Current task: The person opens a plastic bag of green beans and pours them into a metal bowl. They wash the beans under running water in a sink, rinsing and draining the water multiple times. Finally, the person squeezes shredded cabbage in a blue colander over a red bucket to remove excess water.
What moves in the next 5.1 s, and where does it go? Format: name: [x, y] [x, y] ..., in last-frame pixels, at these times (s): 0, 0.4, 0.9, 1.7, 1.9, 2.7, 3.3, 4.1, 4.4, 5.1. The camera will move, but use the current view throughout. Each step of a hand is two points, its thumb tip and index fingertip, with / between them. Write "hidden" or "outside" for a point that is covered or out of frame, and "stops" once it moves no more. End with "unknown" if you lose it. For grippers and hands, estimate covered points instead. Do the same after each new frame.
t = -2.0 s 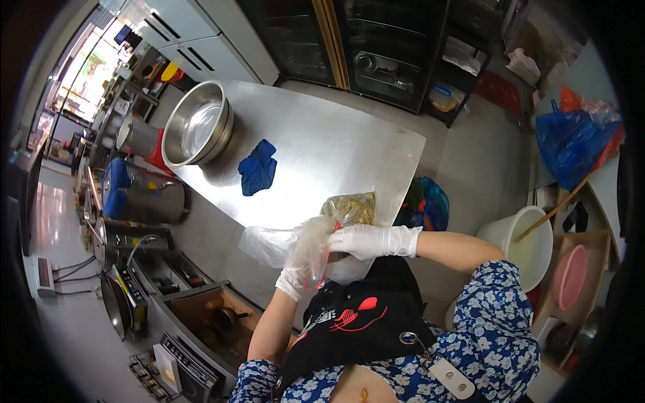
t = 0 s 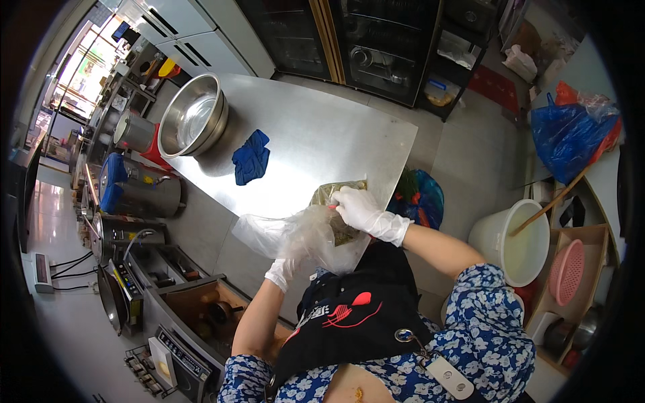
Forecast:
clear plastic bag of green beans: [335, 224] [335, 223] [333, 220] [333, 212] [335, 220] [334, 221] [346, 217] [349, 213] [342, 211] [339, 215]
red plastic string: [333, 208] [331, 206] [338, 206] [318, 244] [327, 211] [330, 213] [333, 209] [334, 212] [330, 206] [345, 187]
left hand: [318, 234]/[317, 217] [302, 227]/[310, 214] [304, 230]/[304, 217] [341, 234]/[336, 225] [316, 212]/[313, 211] [327, 200]/[327, 203] [329, 202]/[335, 209] [328, 209]/[327, 211] [328, 208]/[321, 207] [319, 237]/[319, 236]
right hand: [337, 211]/[337, 204] [338, 203]/[339, 204] [346, 204]/[351, 204] [338, 199]/[342, 199] [339, 205]/[343, 205] [337, 223]/[338, 222] [335, 253]/[331, 242] [348, 257]/[344, 256] [334, 205]/[336, 209] [344, 201]/[339, 210]

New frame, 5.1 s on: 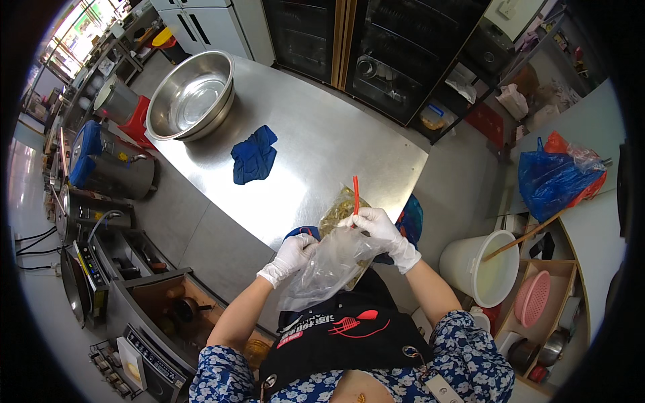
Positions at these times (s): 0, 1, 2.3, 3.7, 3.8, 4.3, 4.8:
red plastic string: [356, 204] [360, 205] [345, 232] [351, 239] [351, 239] [349, 237] [335, 235]
left hand: [317, 248]/[316, 248] [342, 223]/[339, 207] [337, 226]/[340, 233] [338, 223]/[337, 234] [336, 222]/[335, 234] [336, 235]/[331, 235] [264, 267]/[271, 265]
right hand: [353, 217]/[347, 226] [339, 221]/[339, 234] [346, 232]/[348, 231] [357, 250]/[359, 248] [357, 251]/[359, 249] [357, 251]/[359, 248] [370, 241]/[347, 219]

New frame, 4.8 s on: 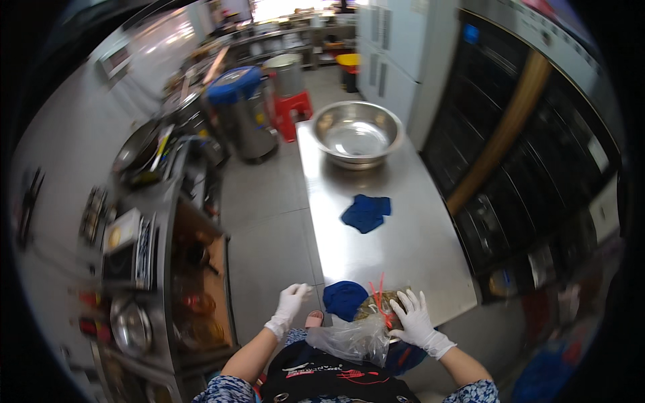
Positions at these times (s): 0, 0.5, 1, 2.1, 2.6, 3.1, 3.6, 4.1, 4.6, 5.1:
chopped green beans: hidden outside outside [184, 402] outside outside outside stops
steel gooseneck faucet: hidden outside outside outside outside outside [103, 396] [101, 388] stops
left hand: [304, 286]/[309, 290] [265, 381]/[272, 382] outside outside outside outside outside outside/[184, 402] [187, 402]/outside [184, 400]/[194, 401]
right hand: [392, 331]/[393, 304] [426, 294]/[416, 273] [336, 311]/[323, 297] [179, 392]/[172, 384] [186, 402]/[186, 393] [160, 398]/[160, 395] [122, 381]/[123, 380] [186, 397]/[177, 386] [181, 402]/[180, 396] outside/[185, 398]

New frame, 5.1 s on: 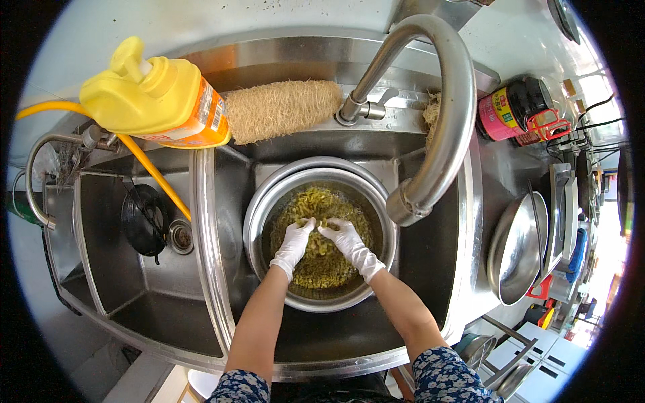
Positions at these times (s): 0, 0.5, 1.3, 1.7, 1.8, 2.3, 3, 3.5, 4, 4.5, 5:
left hand: [319, 221]/[309, 221] [323, 245]/[307, 228] [315, 243]/[301, 226] [315, 250]/[298, 255] [319, 246]/[314, 249] [310, 244]/[281, 217] [313, 241]/[286, 212] [323, 237]/[297, 226] [325, 256]/[317, 227] [316, 226]/[321, 220] [272, 260]/[247, 240]
right hand: [318, 229]/[324, 220] [323, 231]/[341, 223] [327, 236]/[336, 222] [331, 244]/[348, 241] [326, 241]/[336, 239] [332, 224]/[352, 207] [307, 214]/[310, 190] [329, 228]/[335, 214] [330, 253]/[330, 218] [339, 236]/[330, 225] [379, 233]/[396, 219]

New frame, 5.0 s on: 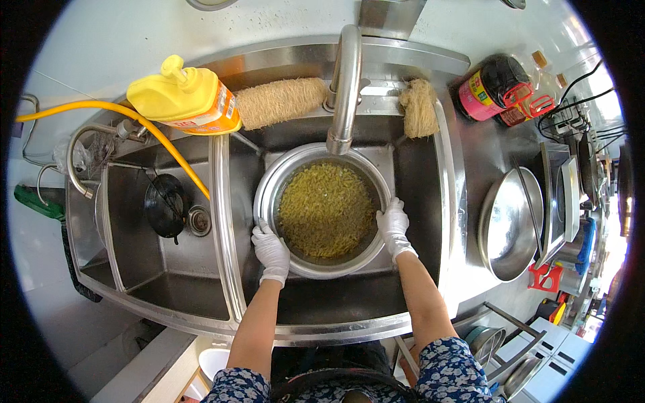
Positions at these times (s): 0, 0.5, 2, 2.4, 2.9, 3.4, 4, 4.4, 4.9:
steel colander: [324, 212] [331, 214] [258, 273] [199, 279] [202, 265] [204, 268] [206, 266] stops
steel wash basin: [322, 209] [322, 209] [322, 209] [322, 209] [322, 209] [320, 205] [334, 211] [343, 211] [348, 209]
chopped green beans: [324, 211] [330, 213] [256, 279] [199, 283] [201, 264] [207, 265] stops
left hand: [280, 238]/[258, 219] [287, 239]/[270, 232] [182, 313]/[176, 297] [138, 319]/[131, 306] [141, 303]/[137, 298] [148, 305]/[145, 304] [149, 302]/[146, 299] [151, 303]/[149, 299] [151, 301]/[148, 293]
right hand: [378, 214]/[394, 201] [384, 213]/[390, 211] [332, 298]/[332, 298] [273, 301]/[269, 292] [350, 238]/[352, 236] [363, 233]/[361, 235] [380, 218]/[382, 217] [372, 204]/[378, 206] [350, 234]/[355, 228]

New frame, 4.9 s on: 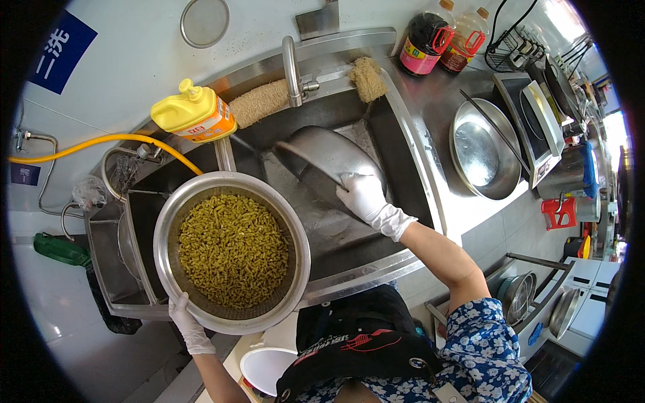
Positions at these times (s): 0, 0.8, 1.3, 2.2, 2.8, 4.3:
steel colander: [232, 253] [242, 258] [236, 253] [235, 260] [235, 260] [219, 248]
steel wash basin: [333, 169] [392, 168] [455, 172] [460, 167] [460, 172] [460, 176]
left hand: [184, 294]/[180, 288] [183, 295]/[179, 285] [177, 295]/[176, 285] [177, 293]/[175, 283] [179, 293]/[170, 285] [159, 292]/[160, 286]
right hand: [339, 187]/[342, 183] [363, 191]/[372, 185] [361, 194]/[360, 190] [370, 187]/[371, 183] [373, 190]/[377, 187] [375, 190]/[381, 186]

